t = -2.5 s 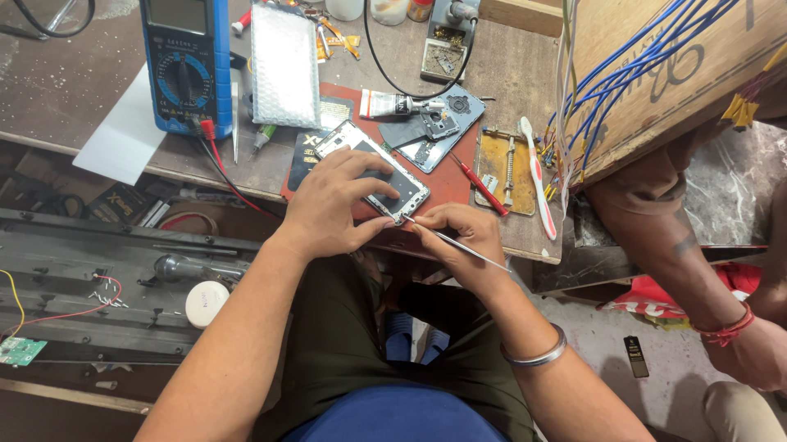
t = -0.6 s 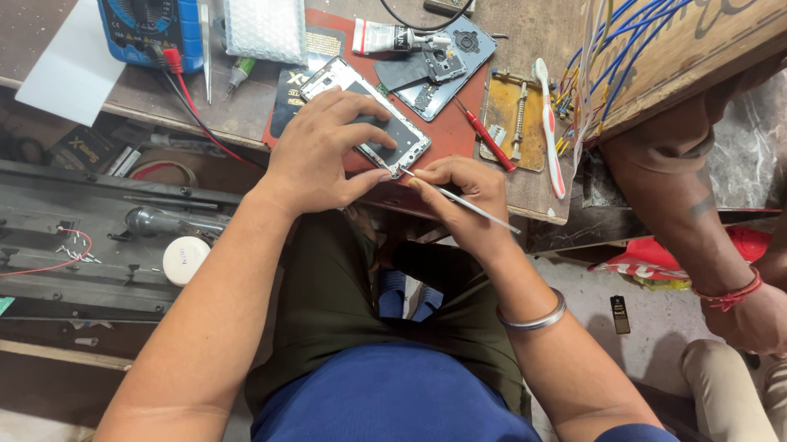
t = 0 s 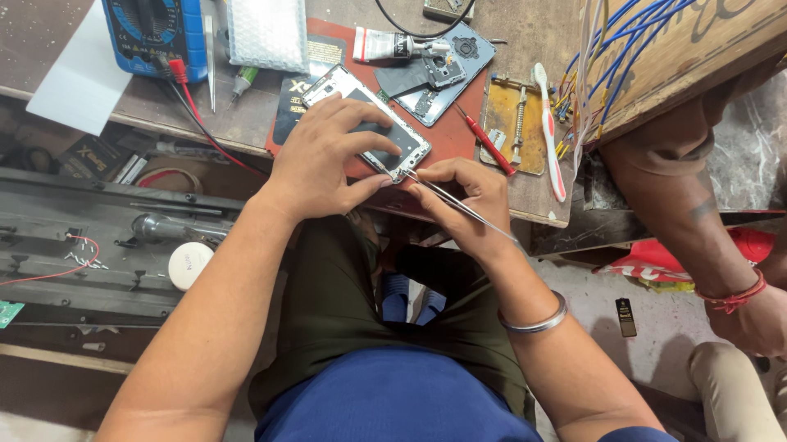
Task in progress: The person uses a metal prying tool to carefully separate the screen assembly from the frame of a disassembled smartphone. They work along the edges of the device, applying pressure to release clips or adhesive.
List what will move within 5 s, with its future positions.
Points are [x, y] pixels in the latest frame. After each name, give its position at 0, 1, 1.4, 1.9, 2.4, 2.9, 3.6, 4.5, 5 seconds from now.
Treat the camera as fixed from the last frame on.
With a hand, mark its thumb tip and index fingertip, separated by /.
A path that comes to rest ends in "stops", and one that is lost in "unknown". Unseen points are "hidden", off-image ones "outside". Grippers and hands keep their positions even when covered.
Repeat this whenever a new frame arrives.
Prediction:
left hand: [383, 182]/[389, 156] [386, 181]/[388, 157] [385, 176]/[392, 161] [388, 170]/[388, 163] [372, 178]/[368, 177] [374, 189]/[356, 182] [380, 184]/[370, 157] stops
right hand: [413, 190]/[419, 177] [420, 186]/[422, 179] [420, 188]/[424, 176] [419, 184]/[423, 173] [431, 179]/[436, 166] [421, 188]/[425, 176] [408, 191]/[422, 192] stops

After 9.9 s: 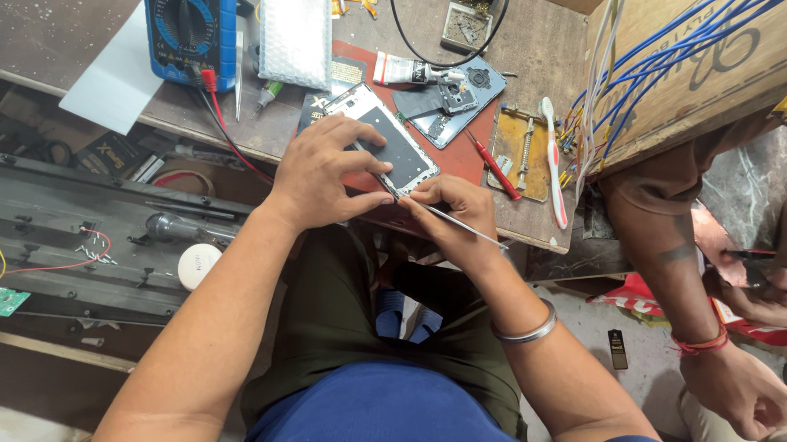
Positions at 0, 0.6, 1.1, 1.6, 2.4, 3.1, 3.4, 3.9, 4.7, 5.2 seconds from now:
metal tweezers (prying tool): [454, 222] [449, 223] [469, 223] [485, 202] [461, 228] [476, 200] [476, 192] [475, 189] [461, 233] [477, 198]
left hand: [387, 197]/[377, 175] [387, 198]/[378, 175] [405, 201]/[399, 188] [378, 209]/[366, 208] [393, 206]/[383, 186] stops
right hand: [405, 202]/[417, 203] [404, 203]/[417, 202] [420, 212]/[428, 199] [436, 191]/[447, 182] [416, 209]/[428, 213] [423, 201]/[426, 201] [424, 197]/[426, 197] [422, 199]/[424, 197] [416, 210]/[429, 214] [420, 201]/[424, 201]

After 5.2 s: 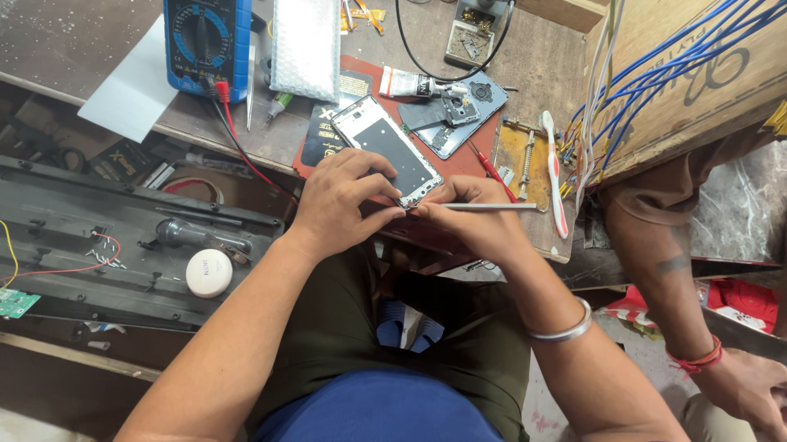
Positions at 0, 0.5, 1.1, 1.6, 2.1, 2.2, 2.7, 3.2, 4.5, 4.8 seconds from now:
metal tweezers (prying tool): [480, 207] [472, 220] [452, 253] [477, 232] [465, 240] [462, 243] [457, 247] stops
right hand: [423, 210]/[427, 210] [421, 213]/[427, 214] [414, 220]/[426, 224] [427, 210]/[438, 203] [426, 220]/[429, 206] [427, 221]/[429, 209] [423, 223]/[429, 219] stops

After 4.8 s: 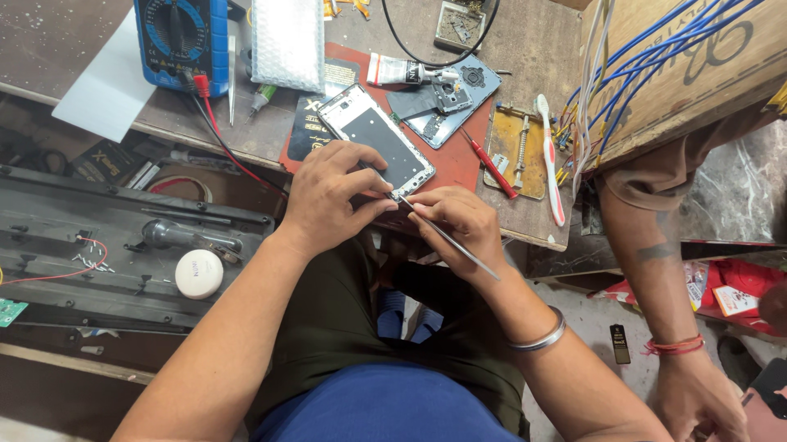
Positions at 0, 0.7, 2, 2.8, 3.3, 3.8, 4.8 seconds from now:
metal tweezers (prying tool): [451, 239] [467, 228] [473, 221] [464, 219] [463, 221] [460, 219] [456, 219]
left hand: [391, 205]/[379, 193] [390, 205]/[380, 189] [392, 282]/[391, 268] [380, 191]/[370, 153] [382, 191]/[372, 159] stops
right hand: [415, 218]/[424, 216] [425, 212]/[428, 208] [433, 201]/[441, 189] [413, 208]/[417, 200] [414, 208]/[422, 204] [411, 205]/[418, 202] [407, 202]/[415, 202]

